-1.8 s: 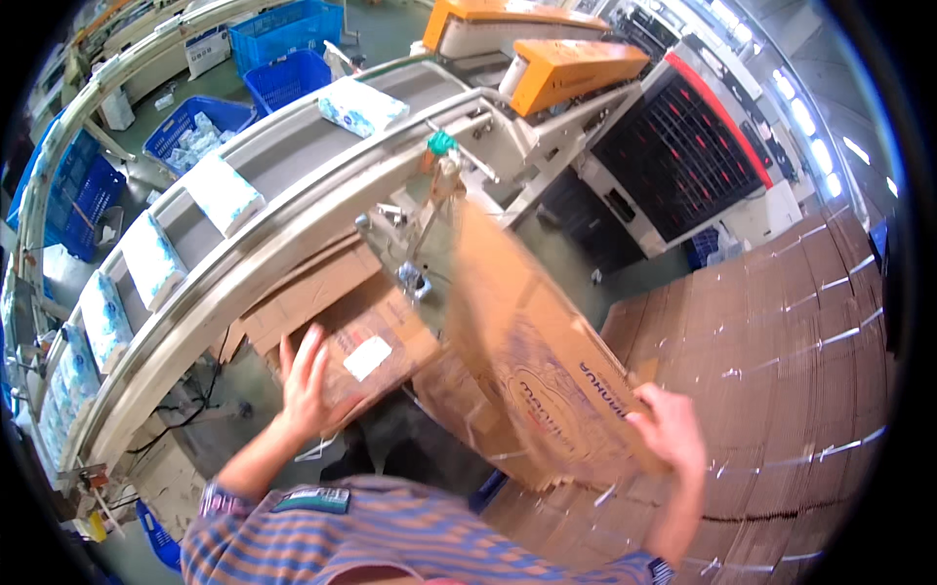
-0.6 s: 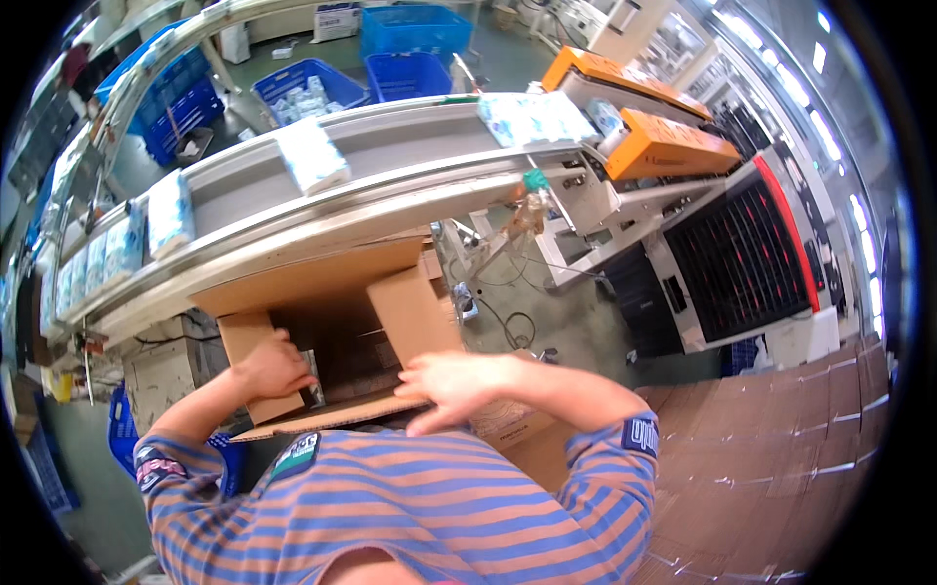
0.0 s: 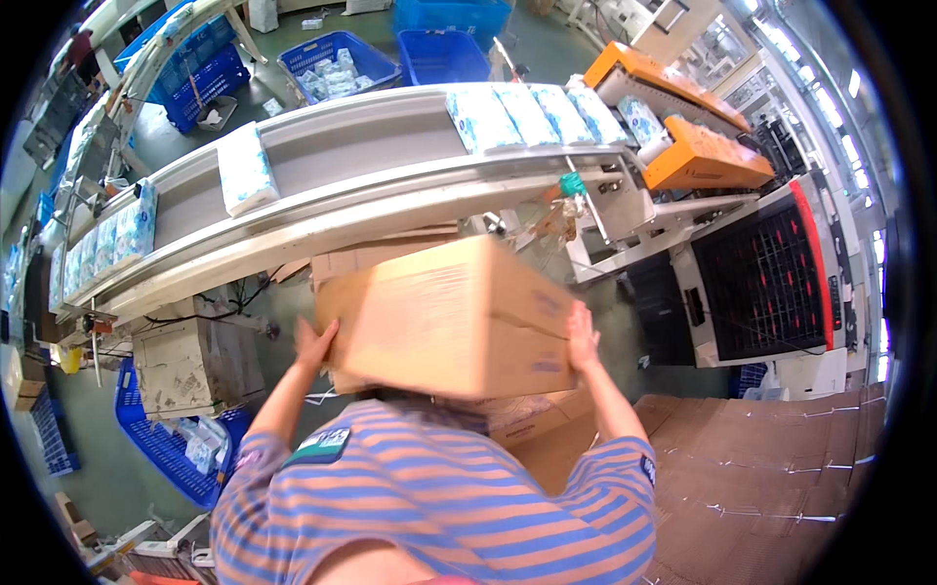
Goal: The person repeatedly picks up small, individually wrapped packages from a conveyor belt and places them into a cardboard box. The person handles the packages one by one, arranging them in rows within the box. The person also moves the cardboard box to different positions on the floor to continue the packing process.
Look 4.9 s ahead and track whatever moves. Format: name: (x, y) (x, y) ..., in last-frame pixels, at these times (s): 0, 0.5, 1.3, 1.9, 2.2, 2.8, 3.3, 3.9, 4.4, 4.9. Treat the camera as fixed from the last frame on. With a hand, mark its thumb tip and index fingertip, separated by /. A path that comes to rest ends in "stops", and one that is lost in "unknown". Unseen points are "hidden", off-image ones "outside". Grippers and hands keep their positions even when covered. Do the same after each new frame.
brown cardboard box: (447, 322) (384, 309) (482, 308) stops
row of floral tissue packs: hidden (412, 134) (292, 157) (393, 144) (392, 132) (424, 120) (445, 126) (502, 159) (475, 322) (484, 321)
row of floral tissue packs: hidden hidden hidden hidden hidden hidden hidden hidden (464, 142) (396, 134)
left hand: (331, 325)/(303, 313) (488, 342)/(487, 324) (293, 164)/(267, 136) (375, 174)/(332, 127) (370, 147)/(326, 134) (398, 133)/(353, 110) (393, 144)/(351, 121) (410, 171)/(337, 126) (462, 329)/(457, 336) (395, 136)/(373, 121)
right hand: (568, 318)/(575, 301) (483, 281)/(481, 274) (418, 201)/(417, 177) (419, 176)/(461, 122) (423, 159)/(429, 126) (479, 136)/(503, 107) (513, 138)/(542, 127) (576, 166)/(594, 106) (483, 338)/(480, 337) (413, 154)/(437, 117)

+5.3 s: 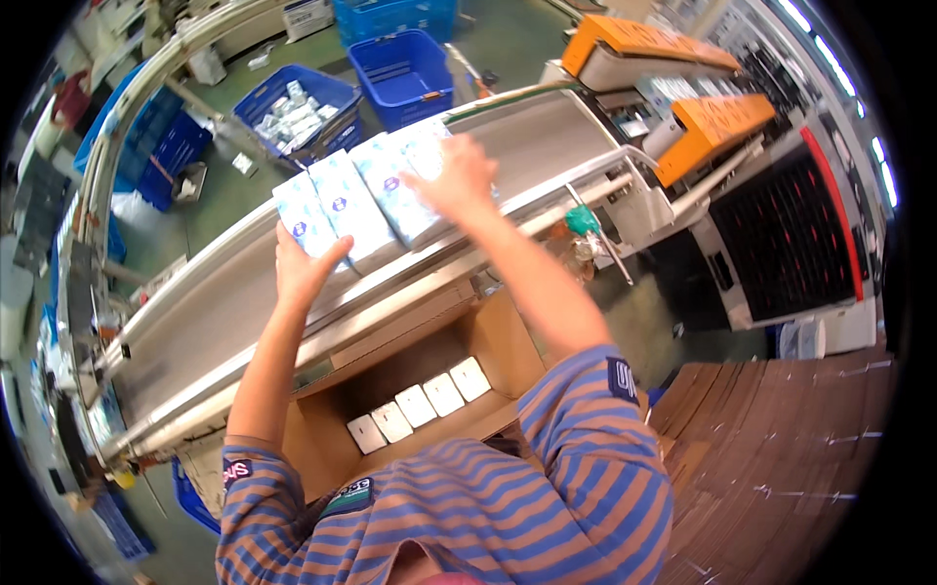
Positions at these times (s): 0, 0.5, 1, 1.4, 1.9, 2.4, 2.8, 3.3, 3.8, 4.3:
row of floral tissue packs: (366, 197) (431, 165) (411, 190) (415, 197) (407, 199) (413, 194) (432, 187) (507, 331) (539, 331) (583, 270)
floral tissue pack: hidden (622, 108) (572, 72) (794, 117) hidden hidden hidden hidden hidden hidden
row of floral tissue packs: hidden hidden hidden hidden hidden (603, 122) (603, 122) (603, 122) (603, 122) (508, 142)
left hand: (349, 237)/(298, 215) (409, 196)/(364, 172) (374, 229)/(333, 205) (379, 228)/(314, 212) (384, 219)/(327, 206) (383, 210)/(330, 203) (390, 225)/(317, 207) (496, 363)/(431, 349) (535, 302)/(520, 286) (509, 157)/(449, 132)
right hand: (407, 177)/(439, 141) (583, 105)/(596, 97) (571, 136)/(622, 72) (722, 84)/(747, 82) (557, 127)/(575, 114) (496, 180)/(497, 137) (535, 167)/(545, 89) (552, 318)/(547, 276) (554, 303)/(531, 295) (542, 158)/(532, 131)

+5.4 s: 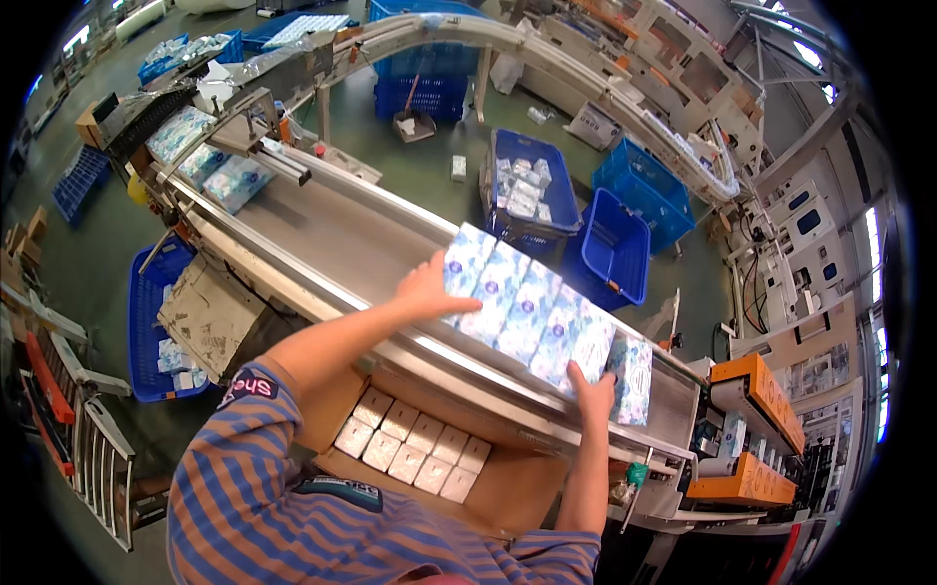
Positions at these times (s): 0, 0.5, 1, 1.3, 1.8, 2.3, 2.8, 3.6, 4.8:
row of floral tissue packs: (527, 312) (531, 299) (418, 482) (435, 475) stops
row of floral tissue packs: hidden hidden (521, 302) (482, 273) (491, 292) (532, 321) (461, 274) (525, 304) (452, 468)
left hand: (477, 306)/(442, 249) (458, 270)/(435, 210) (394, 444)/(374, 433) (523, 339)/(520, 267) (481, 298)/(490, 259) (212, 198)/(191, 166) (428, 260)/(422, 238) (480, 279)/(463, 253) (439, 436)/(417, 407)
right hand: (572, 366)/(597, 376) (582, 346)/(642, 314) (452, 473)/(460, 471) (458, 444)/(467, 426) (644, 368)/(648, 376) (547, 351)/(570, 328) (482, 309)/(541, 283) (581, 356)/(607, 335) (505, 498)/(516, 451)

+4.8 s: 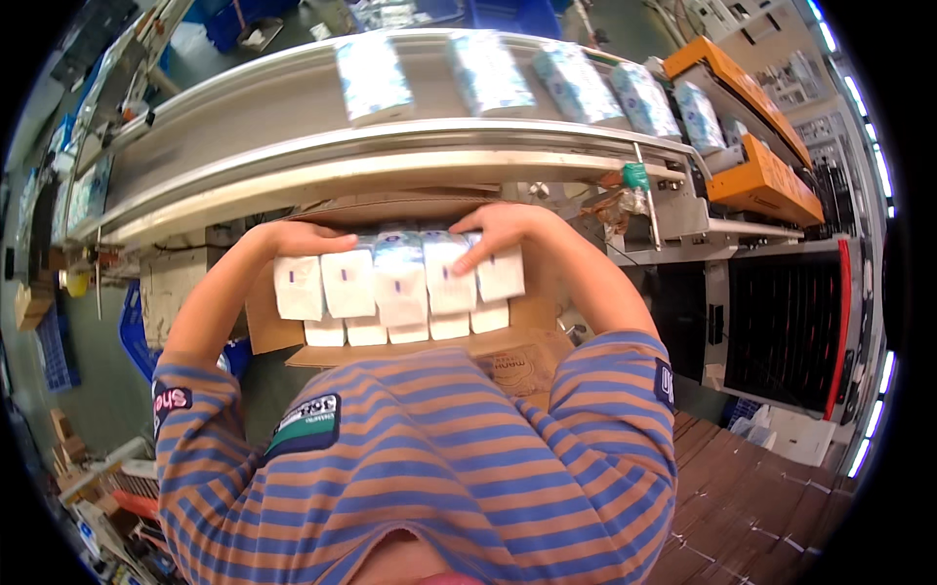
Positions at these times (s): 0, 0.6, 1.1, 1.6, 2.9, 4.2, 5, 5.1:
brown cardboard box: (403, 292) (392, 265) (454, 267) (529, 257) (316, 582) outside hidden hidden
brown cardboard box: hidden hidden hidden hidden hidden (580, 469) (640, 400) (631, 394)
row of floral tissue packs: (400, 275) (397, 240) hidden hidden hidden hidden hidden hidden
left hand: (352, 242)/(337, 236) (301, 270)/(272, 237) (427, 307)/(410, 259) (447, 235)/(427, 254) outside (220, 573)/(217, 581) (430, 364)/(417, 335) (431, 359)/(416, 332)
right hand: (465, 276)/(460, 226) (493, 272)/(507, 247) (528, 241)/(554, 226) (628, 224)/(625, 219) outside (440, 463)/(451, 453) (596, 397)/(598, 411) (600, 388)/(602, 403)

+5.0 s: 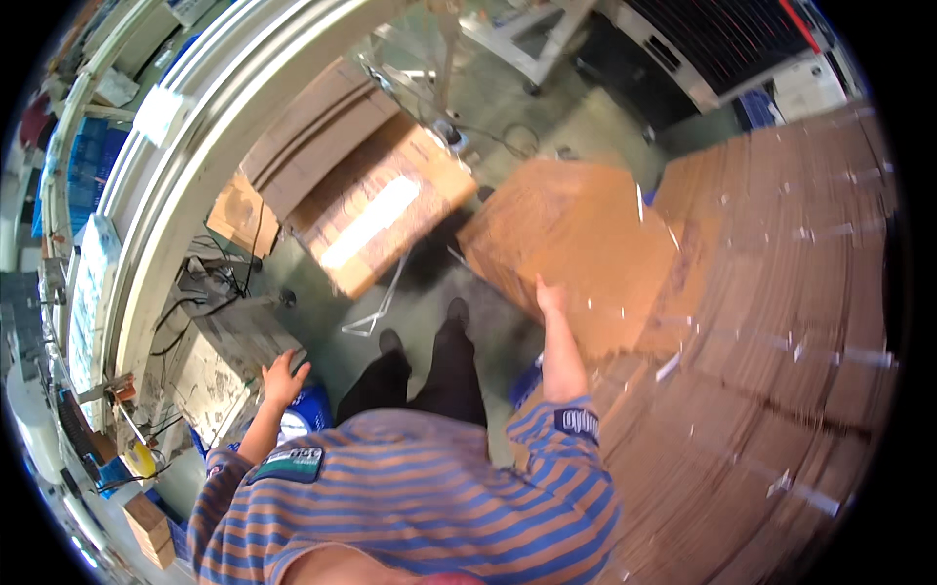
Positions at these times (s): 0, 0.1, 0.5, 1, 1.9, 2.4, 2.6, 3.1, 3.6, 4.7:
brown cardboard box: (571, 249) (568, 246) (566, 226) (563, 223) (602, 209) (259, 187) (270, 173) (294, 149) (294, 149) (334, 109)
floral tissue pack: hidden hidden hidden (210, 56) (136, 85) (126, 123) (131, 147) (116, 193) hidden hidden
floral tissue pack: hidden hidden hidden (247, 23) (183, 36) (164, 69) (177, 68) (246, 65) (227, 6) outside
left hand: (307, 372)/(291, 356) (300, 370)/(285, 355) (341, 389)/(320, 389) (224, 189)/(196, 160) (159, 115)/(123, 108) (153, 146)/(119, 140) (165, 166)/(134, 159) (149, 210)/(125, 217) (46, 287)/(39, 283) (256, 232)/(261, 180)
right hand: (533, 276)/(557, 285) (539, 261)/(562, 270) (549, 254)/(574, 268) (556, 251)/(564, 261) (686, 231)/(688, 216) (472, 59)/(437, 46) (409, 62)/(382, 56) (275, 101)/(236, 83) (299, 33)/(278, 5) outside

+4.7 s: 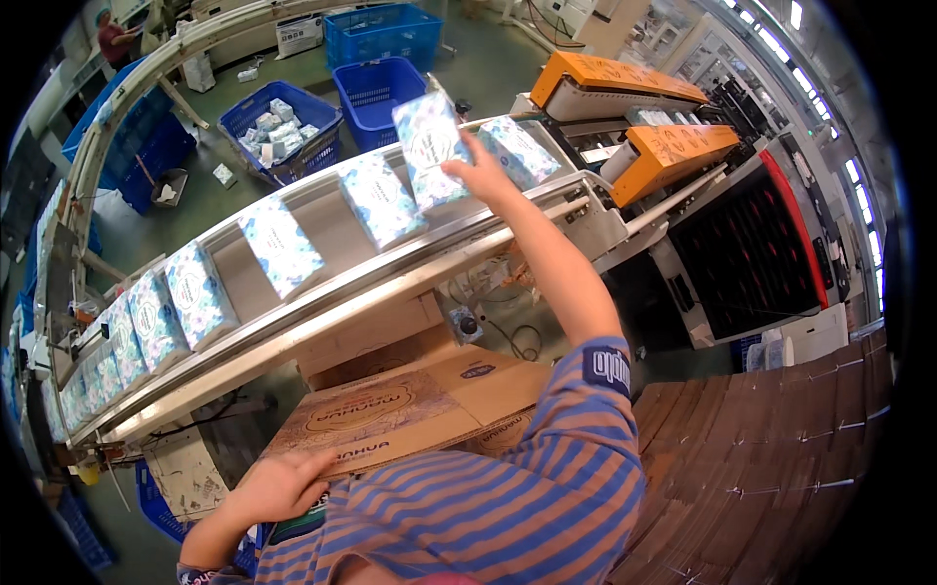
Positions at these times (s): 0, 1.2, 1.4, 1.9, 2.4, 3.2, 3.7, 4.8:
brown cardboard box: (403, 412) (354, 433) (336, 419) (434, 385) (372, 399) (403, 334) stops
floral tissue pack: (433, 149) (299, 334) (299, 334) (299, 334) hidden hidden hidden hidden
floral tissue pack: hidden (498, 217) (498, 217) (498, 217) (498, 217) (312, 234) (652, 88) hidden
row of floral tissue packs: hidden hidden hidden hidden (500, 167) (500, 167) (500, 167) (356, 215)
left hand: (324, 502)/(329, 457) (310, 473)/(279, 454) (309, 439)/(293, 422) (292, 400)/(273, 378) (459, 415)/(447, 405) (328, 252)/(278, 207) (261, 285)/(180, 257) (356, 227)/(303, 214)
right hand: (434, 172)/(450, 138) (467, 393)/(483, 379) (397, 458)/(402, 417) (520, 360)/(531, 330) (489, 349)/(483, 349) (378, 281)/(371, 249) (585, 81)/(603, 58) (406, 207)/(420, 173)

